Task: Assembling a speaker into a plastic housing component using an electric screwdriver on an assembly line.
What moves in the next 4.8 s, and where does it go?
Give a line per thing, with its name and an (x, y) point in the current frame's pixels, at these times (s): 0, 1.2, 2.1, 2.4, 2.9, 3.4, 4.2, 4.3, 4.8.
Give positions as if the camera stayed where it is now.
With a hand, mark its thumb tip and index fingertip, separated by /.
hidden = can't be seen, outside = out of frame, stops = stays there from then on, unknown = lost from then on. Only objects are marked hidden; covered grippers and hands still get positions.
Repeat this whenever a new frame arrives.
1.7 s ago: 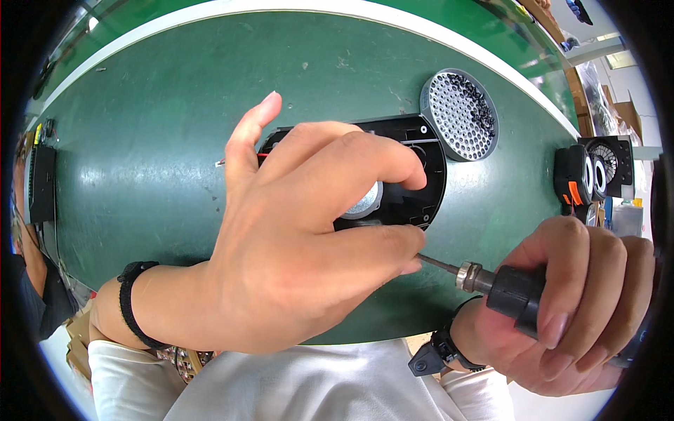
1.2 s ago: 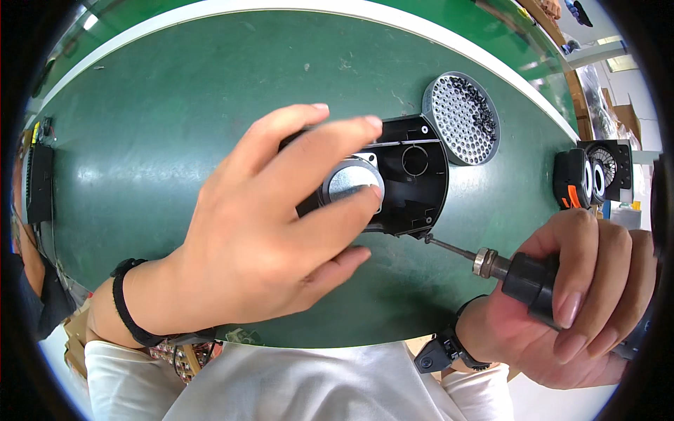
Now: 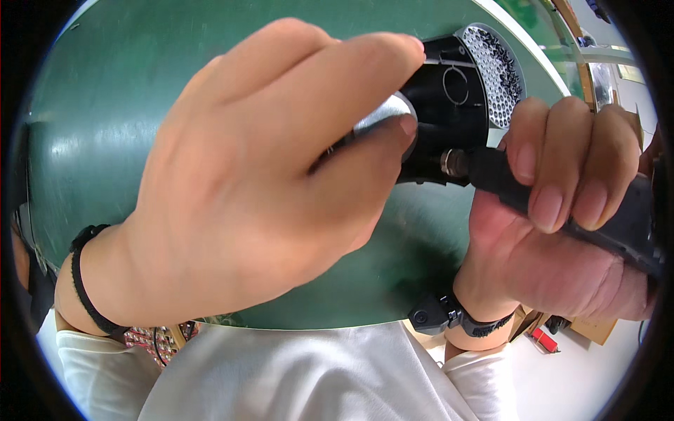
left hand: (335, 192)/(401, 126) (337, 203)/(370, 154) unknown

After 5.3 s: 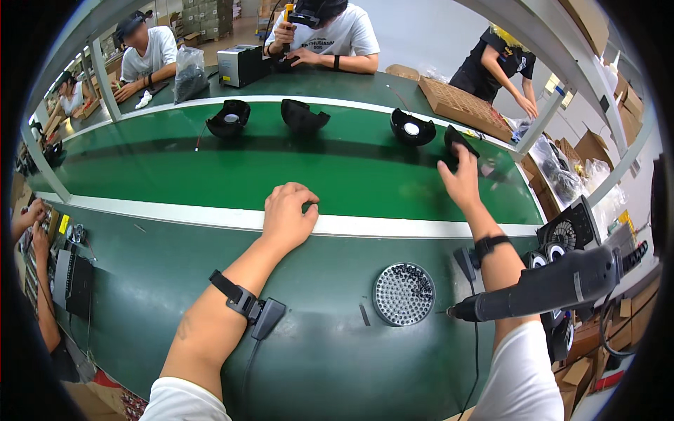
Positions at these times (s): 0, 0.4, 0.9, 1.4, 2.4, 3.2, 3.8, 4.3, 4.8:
black plastic housing with speaker: (412, 128) (412, 128) (407, 124) (362, 185) (315, 336) (326, 370) (325, 370) (323, 365) (318, 363)
left hand: (308, 208)/(309, 202) (311, 210)/(312, 201) (313, 205)/(314, 197) (351, 215)/(330, 183) (286, 333)/(279, 274) (311, 396)/(301, 339) (312, 397)/(300, 340) (311, 392)/(317, 365) (304, 396)/(313, 363)
right hand: (439, 164)/(453, 145) (444, 150)/(455, 136) (413, 144)/(414, 128) (391, 209)/(386, 195) (464, 417)/(470, 412) (324, 384)/(337, 354) (323, 385)/(333, 354) (331, 377)/(335, 352) (368, 362)/(358, 351)

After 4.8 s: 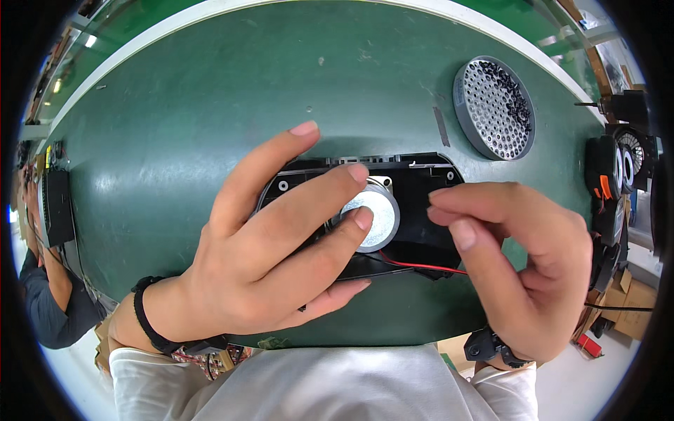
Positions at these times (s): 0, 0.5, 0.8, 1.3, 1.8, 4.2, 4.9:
black electric screwdriver: (632, 107) (632, 107) (632, 107) (632, 107) (632, 107) (645, 241) (616, 177)
black plastic housing with speaker: (363, 216) (365, 216) (363, 215) (363, 215) (365, 214) (353, 212) (348, 199)
left hand: (337, 277)/(359, 216) (344, 271)/(362, 231) (350, 274)/(358, 228) (348, 279)/(362, 229) (348, 276)/(368, 230) (335, 281)/(352, 231) (335, 270)/(343, 213)
right hand: (466, 223)/(450, 196) (450, 228)/(434, 220) stops

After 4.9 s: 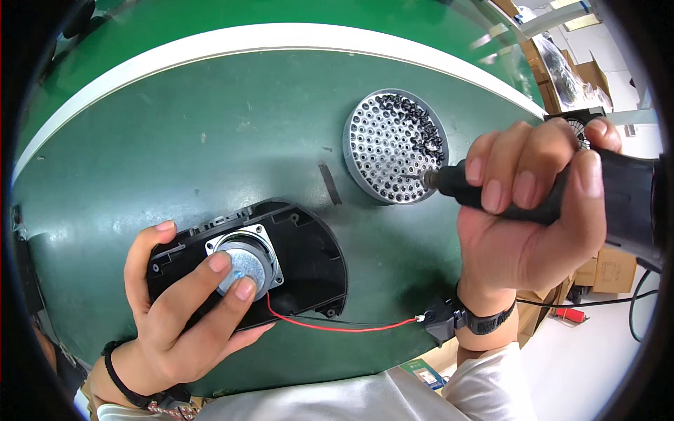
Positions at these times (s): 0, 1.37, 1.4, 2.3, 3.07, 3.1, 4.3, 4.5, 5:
black electric screwdriver: (553, 195) (580, 306) (580, 308) (503, 302) (470, 308) (469, 308) (458, 294) (460, 301) (466, 308)
black plastic housing with speaker: (247, 268) (260, 263) (256, 264) (251, 264) (257, 259) (258, 259) (255, 261) (257, 263) (262, 263)
left hand: (254, 330)/(238, 289) (257, 303)/(246, 284) (257, 297)/(246, 282) (252, 278)/(249, 273) (256, 308)/(248, 279) (256, 308)/(248, 279) (264, 301)/(250, 278) (261, 296)/(252, 278) (260, 310)/(253, 281)

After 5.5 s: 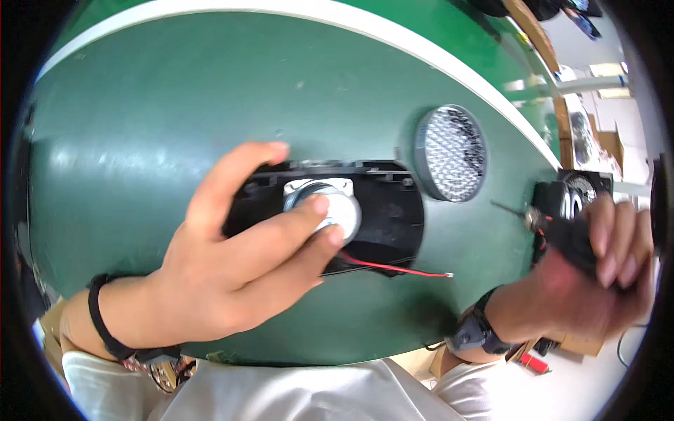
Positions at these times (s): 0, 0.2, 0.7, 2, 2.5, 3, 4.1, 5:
black electric screwdriver: (595, 247) (585, 191) (573, 190) hidden (499, 263) (434, 225) (406, 271) (354, 222)
black plastic housing with speaker: (321, 216) (295, 221) (275, 224) (366, 235) (407, 234) (424, 230) (431, 225) (417, 213)
left hand: (296, 284)/(320, 238) (293, 283)/(315, 237) (284, 287)/(308, 239) (318, 253)/(333, 244) (325, 256)/(328, 254) (323, 265)/(330, 248) (323, 271)/(327, 256) (309, 277)/(316, 261)
right hand: (646, 251)/(634, 260) (607, 168)/(595, 171) (577, 162)/(585, 134) unknown

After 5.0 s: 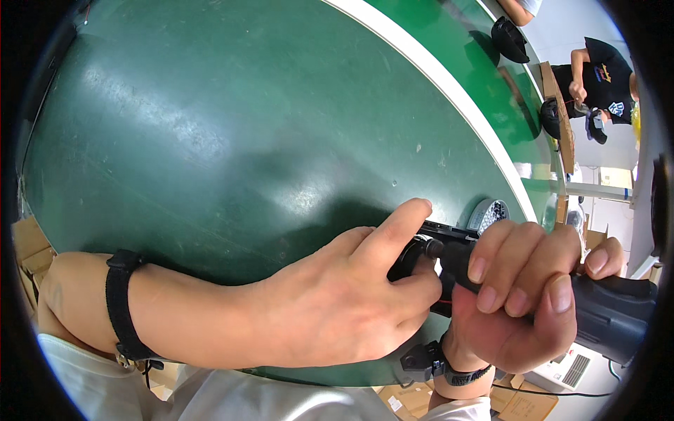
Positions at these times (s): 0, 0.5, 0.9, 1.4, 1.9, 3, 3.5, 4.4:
black electric screwdriver: (537, 293) (623, 333) (595, 302) (593, 297) (594, 308) (597, 303) (598, 301) (583, 310)
black plastic housing with speaker: (427, 265) (394, 254) (394, 231) hidden (591, 59) (640, 169) (640, 169) hidden
black plastic housing with speaker: (551, 117) (551, 117) (551, 117) (551, 117) (551, 117) (543, 89) (550, 102) (449, 259)
left hand: (388, 306)/(398, 295) (387, 299)/(416, 281) (362, 289)/(418, 252) outside outside (513, 84)/(510, 70) (519, 91)/(509, 65) (359, 271)/(390, 235)
right hand: (568, 295)/(601, 257) (611, 322)/(631, 281) (594, 282)/(601, 269) (593, 279)/(597, 268) (592, 289)/(595, 282) (596, 284)/(597, 275) (595, 280)/(597, 272) (479, 297)/(503, 290)

